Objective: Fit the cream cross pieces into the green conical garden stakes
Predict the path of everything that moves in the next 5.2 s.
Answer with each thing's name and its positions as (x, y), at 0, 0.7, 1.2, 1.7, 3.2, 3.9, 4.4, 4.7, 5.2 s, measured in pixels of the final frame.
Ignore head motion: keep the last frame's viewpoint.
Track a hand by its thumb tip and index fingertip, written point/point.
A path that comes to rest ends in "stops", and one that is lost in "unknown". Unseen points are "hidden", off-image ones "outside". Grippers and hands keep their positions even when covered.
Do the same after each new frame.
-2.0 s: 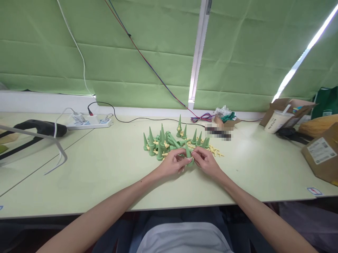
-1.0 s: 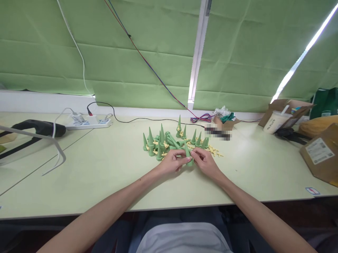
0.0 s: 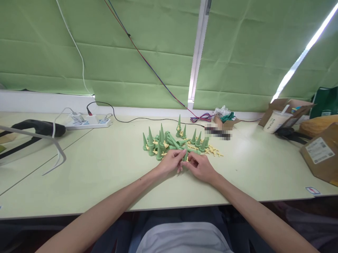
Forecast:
left hand: (188, 150)/(186, 162) (188, 151)/(187, 164) (188, 151)/(188, 164) (190, 151)/(187, 162) (186, 154)/(183, 156) (190, 161)/(181, 147) (189, 161)/(181, 154) (188, 161)/(180, 158) (186, 163)/(178, 162)
right hand: (184, 163)/(191, 165) (183, 164)/(190, 167) (183, 165)/(189, 168) (183, 166)/(190, 167) (200, 147)/(199, 151) stops

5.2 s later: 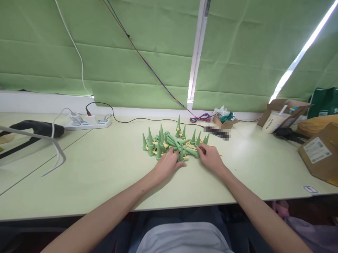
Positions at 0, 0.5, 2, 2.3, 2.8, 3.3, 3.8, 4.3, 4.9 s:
cream cross piece: hidden hidden (191, 155) (190, 155) (189, 155) (189, 154) (190, 152) (190, 151) (192, 147)
left hand: (185, 163)/(178, 162) (184, 163)/(177, 163) (189, 155)/(184, 162) (188, 156)/(184, 161) (189, 155)/(184, 161) (190, 154)/(181, 162) (189, 153)/(181, 160) (183, 147)/(180, 153) (184, 155)/(180, 161)
right hand: (198, 148)/(199, 153) (199, 148)/(199, 153) (193, 153)/(196, 163) (194, 155)/(194, 165) (190, 158)/(195, 166) (186, 163)/(191, 165) (188, 160)/(188, 160) (191, 153)/(191, 153) (194, 150)/(194, 149)

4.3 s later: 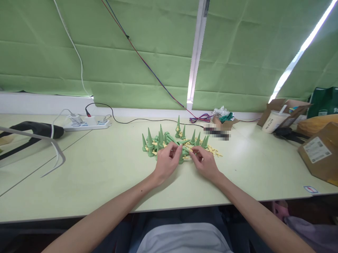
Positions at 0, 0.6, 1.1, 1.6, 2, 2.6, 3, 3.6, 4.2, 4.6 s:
green conical garden stake: hidden hidden hidden hidden hidden (176, 153) (178, 153) (181, 155) (182, 156) (183, 158)
cream cross piece: (190, 151) (192, 148) (191, 150) (191, 153) (191, 153) (192, 153) (189, 153) (188, 153) (187, 154) (188, 157)
left hand: (182, 147)/(179, 153) (184, 155)/(179, 161) (183, 149)/(179, 158) (184, 148)/(181, 157) (184, 147)/(181, 157) (183, 146)/(179, 156) (184, 148)/(180, 157) (189, 157)/(191, 155) (186, 156)/(190, 156) (187, 159)/(190, 160)
right hand: (191, 153)/(191, 153) (194, 150)/(194, 150) (192, 151)/(192, 151) (191, 153)/(191, 153) (192, 154)/(191, 155) (193, 154)/(192, 154) (190, 155)/(189, 154) (192, 153)/(188, 154) (189, 154)/(192, 158) (190, 153)/(198, 162)

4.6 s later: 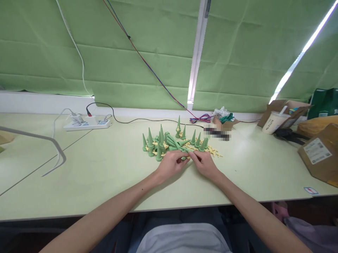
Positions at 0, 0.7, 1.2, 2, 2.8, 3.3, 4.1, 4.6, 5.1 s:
right hand: (190, 153)/(198, 162) (190, 154)/(191, 159) (190, 153)/(193, 159) (190, 152)/(196, 162) (190, 155)/(191, 160) (190, 155)/(188, 154) stops

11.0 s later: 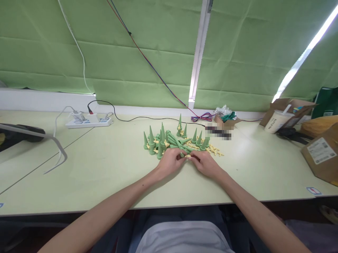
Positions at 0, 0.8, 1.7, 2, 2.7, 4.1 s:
green conical garden stake: (182, 155) (181, 153) (186, 154) (189, 155) (188, 156) (185, 129)
left hand: (186, 157)/(188, 157) (189, 159)/(189, 156) (188, 160)/(185, 163) (189, 162)/(187, 165) (189, 161)/(185, 162) (188, 165)/(182, 168)
right hand: (190, 157)/(191, 161) (188, 161)/(193, 163) (188, 158)/(189, 158) (188, 158)/(189, 154) (190, 155)/(193, 160) (185, 121)/(188, 123)

